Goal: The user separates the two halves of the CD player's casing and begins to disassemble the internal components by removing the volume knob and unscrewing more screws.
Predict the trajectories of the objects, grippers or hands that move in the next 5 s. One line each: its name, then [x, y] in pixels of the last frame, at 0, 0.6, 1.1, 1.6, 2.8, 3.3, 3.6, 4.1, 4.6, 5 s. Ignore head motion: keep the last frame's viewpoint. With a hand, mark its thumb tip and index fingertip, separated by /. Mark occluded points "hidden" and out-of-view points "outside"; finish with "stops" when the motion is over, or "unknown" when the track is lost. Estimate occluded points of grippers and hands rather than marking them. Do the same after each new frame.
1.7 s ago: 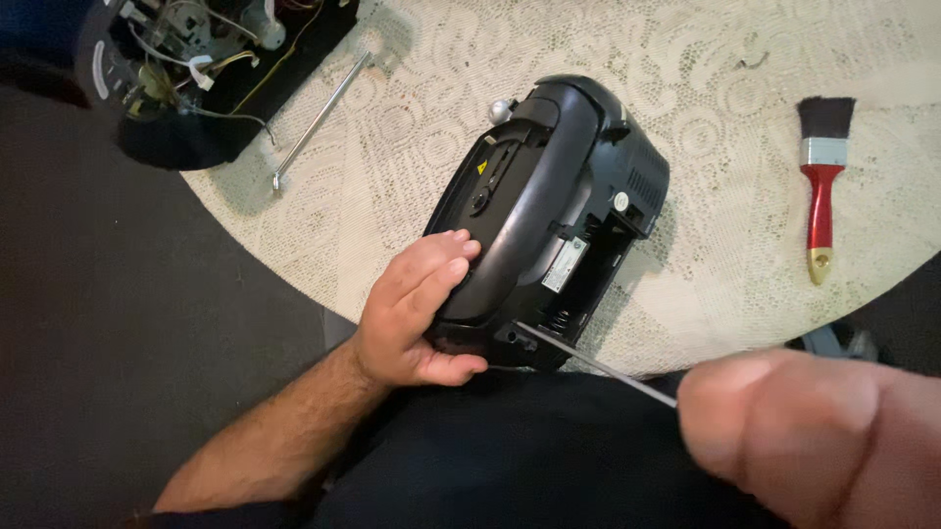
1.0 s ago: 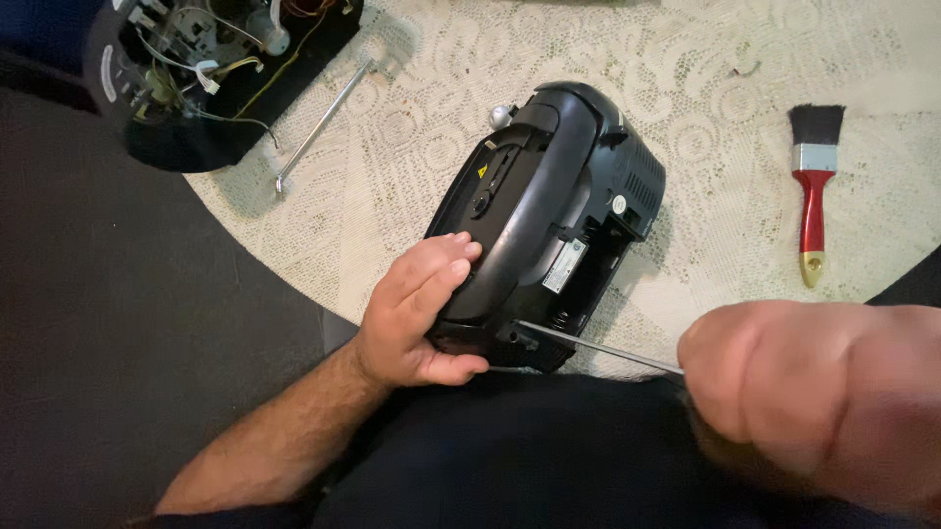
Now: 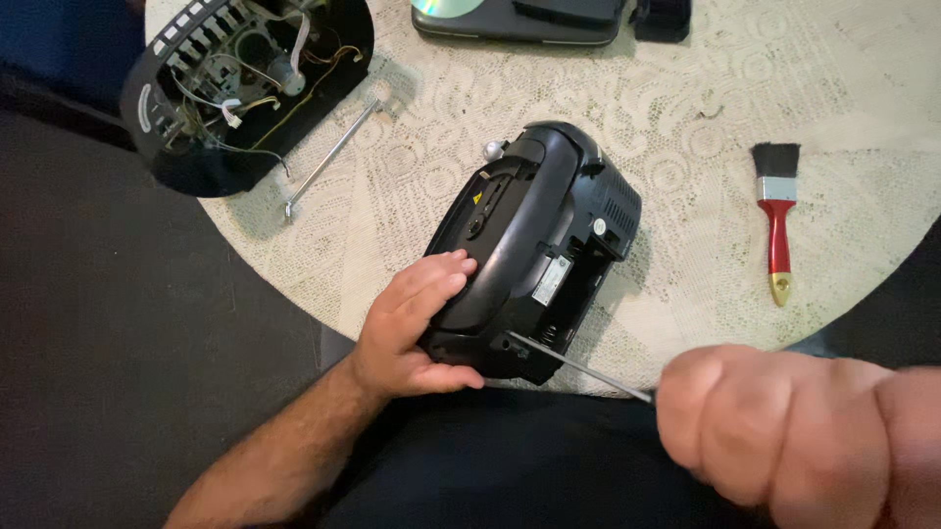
black CD player casing with carry handle: [529, 253] [527, 255] [527, 259] [556, 233] [555, 250] [559, 249] [559, 246] [559, 244] [560, 248] [552, 247]
orange-handled screwdriver: [635, 392] [647, 254] [652, 203] [726, 254] [745, 447] [560, 403] [545, 393] [532, 380] [529, 411] [521, 428]
left hand: [482, 383]/[460, 277] [488, 375]/[427, 255] [490, 394]/[427, 279] [473, 330]/[446, 206] [481, 309]/[486, 200] [513, 286]/[478, 244] [510, 282]/[476, 243] [507, 278]/[478, 241] [508, 287]/[489, 248] [498, 293]/[522, 296]
right hand: [916, 513]/[896, 508] [815, 499]/[878, 490] [618, 235]/[587, 150] [696, 263]/[700, 185] outside [597, 507]/[608, 494] [583, 495]/[583, 490] [553, 506]/[554, 448] outside/[569, 484] outside

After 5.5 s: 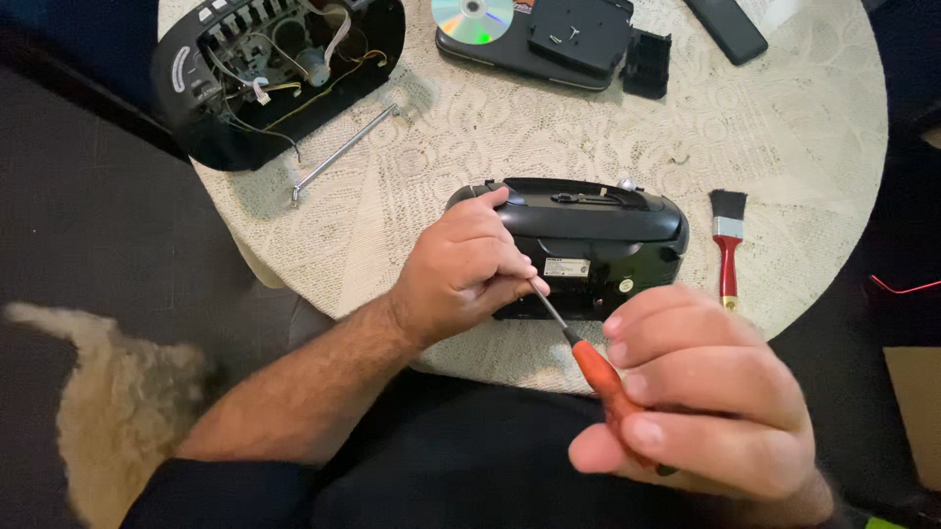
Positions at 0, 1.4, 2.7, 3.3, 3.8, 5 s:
orange-handled screwdriver: [593, 364] [597, 359] [611, 358] [606, 355] [613, 367] [624, 356]
left hand: [545, 289]/[528, 278] [543, 280]/[541, 278] [529, 269]/[538, 251] [533, 271]/[523, 271] [519, 281]/[502, 239] [516, 272]/[500, 242]
right hand: [579, 444]/[646, 430] [615, 469]/[653, 437] [628, 443]/[687, 458] [530, 333]/[568, 303] [564, 331]/[570, 319] [578, 323]/[587, 306]

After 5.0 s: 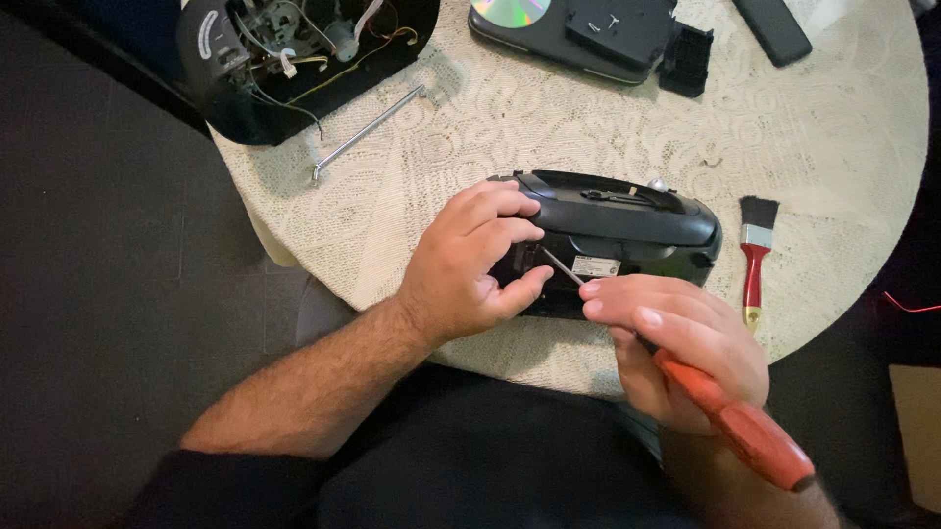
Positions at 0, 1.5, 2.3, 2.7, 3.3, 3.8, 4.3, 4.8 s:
black CD player casing with carry handle: [606, 242] [606, 242] [606, 246] [606, 247] [586, 254] [586, 254] [594, 253] [595, 252]
orange-handled screwdriver: [673, 367] [665, 376] [688, 401] [763, 425] [910, 468] outside [902, 430] [870, 400]
small metal screw: hidden hidden [540, 259] [557, 254] [607, 22] hidden hidden hidden
left hand: [550, 268]/[536, 236] [550, 269]/[538, 237] [548, 265]/[543, 249] [556, 254]/[562, 243] [605, 28]/[597, 27] [575, 168]/[577, 147] [549, 290]/[556, 215] [552, 287]/[553, 213]
right hand: [622, 328]/[639, 312] [614, 333]/[627, 321] [632, 356]/[654, 349] [810, 474]/[788, 429] [861, 445]/[915, 450] [865, 418]/[922, 420] [817, 367]/[866, 382] [781, 343]/[839, 342]

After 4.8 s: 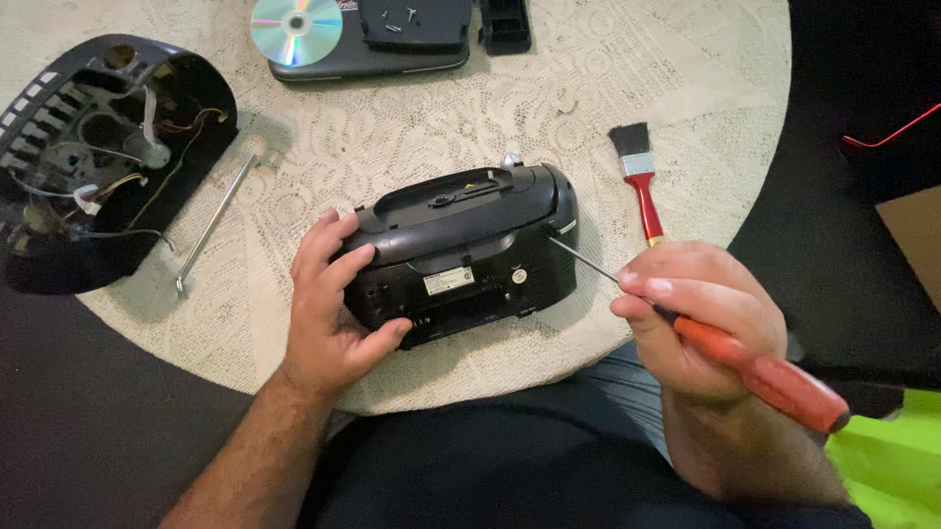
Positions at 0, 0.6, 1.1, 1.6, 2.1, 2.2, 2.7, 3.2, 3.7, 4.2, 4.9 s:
black CD player casing with carry handle: [460, 256] [438, 239] [430, 235] [431, 231] [427, 241] [424, 246] [429, 255] stops
orange-handled screwdriver: [700, 335] [692, 334] [697, 359] [693, 355] [703, 355] [686, 330] [680, 324] [703, 303] [695, 290] [701, 288] [699, 311]
left hand: [407, 319]/[370, 251] [576, 277]/[598, 268] [580, 256]/[581, 266] [554, 276]/[592, 279] [578, 266]/[586, 271] [587, 271]/[582, 268] [590, 289]/[580, 244] [386, 146]/[388, 146] [331, 158]/[338, 157] [323, 141]/[316, 154] [398, 172]/[405, 157]
right hand: [614, 302]/[653, 287] [608, 337]/[664, 284] outside/[709, 447] [864, 485]/[730, 439] [649, 416]/[742, 343] [612, 351]/[698, 304] [607, 311]/[670, 293] [658, 278]/[657, 271] [663, 306]/[741, 275] [676, 280]/[799, 241] [666, 292]/[852, 347]

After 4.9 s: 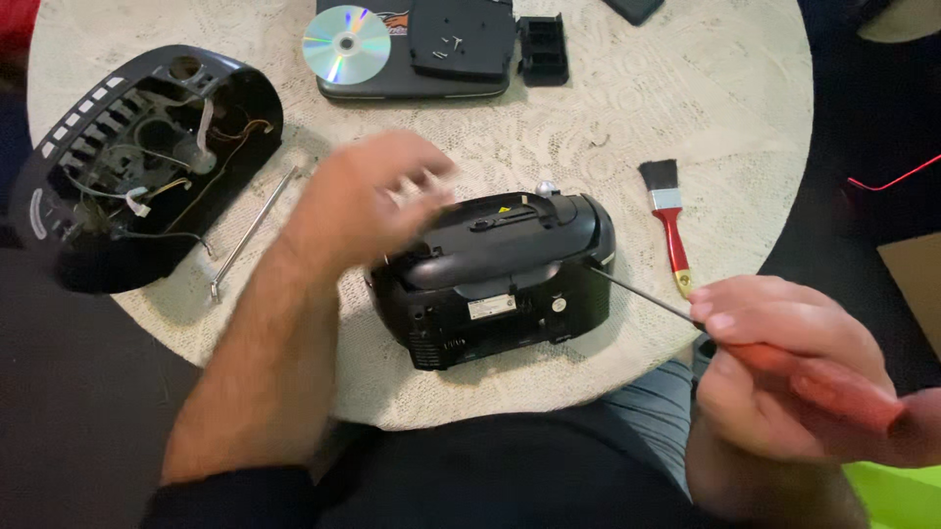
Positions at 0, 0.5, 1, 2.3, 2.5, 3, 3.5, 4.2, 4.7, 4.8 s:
black CD player casing with carry handle: [493, 282] [493, 282] [484, 285] [502, 300] [500, 299] [505, 296] [498, 290] stops
orange-handled screwdriver: [750, 353] [761, 343] [748, 324] [752, 347] [759, 353] [772, 358] [772, 360] [774, 369] [754, 374] [744, 381]
left hand: [445, 196]/[451, 182] [623, 295]/[660, 308] [668, 300]/[650, 292] [642, 302]/[638, 299] [644, 313]/[627, 293] [570, 289]/[590, 266] [574, 288]/[577, 265] stops
right hand: [708, 330]/[918, 402] [736, 329]/outside [656, 300]/[704, 294] [698, 349]/[774, 308] [670, 328]/[718, 310] [702, 339]/[794, 313] [712, 344]/[797, 319] [713, 346]/[804, 330] [691, 347]/[761, 337] [685, 353]/[747, 348]

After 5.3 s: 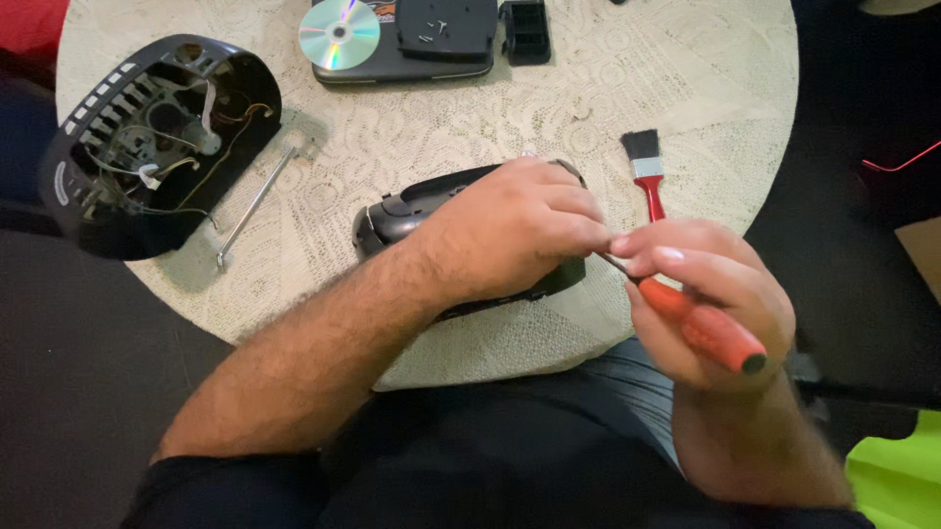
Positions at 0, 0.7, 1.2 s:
orange-handled screwdriver: [669, 301] [660, 271] [679, 288]
left hand: [590, 239]/[605, 246] [559, 262]/[556, 215] [544, 250]/[544, 220]
right hand: [628, 280]/[661, 261] [606, 251]/[634, 226] [624, 265]/[655, 242]

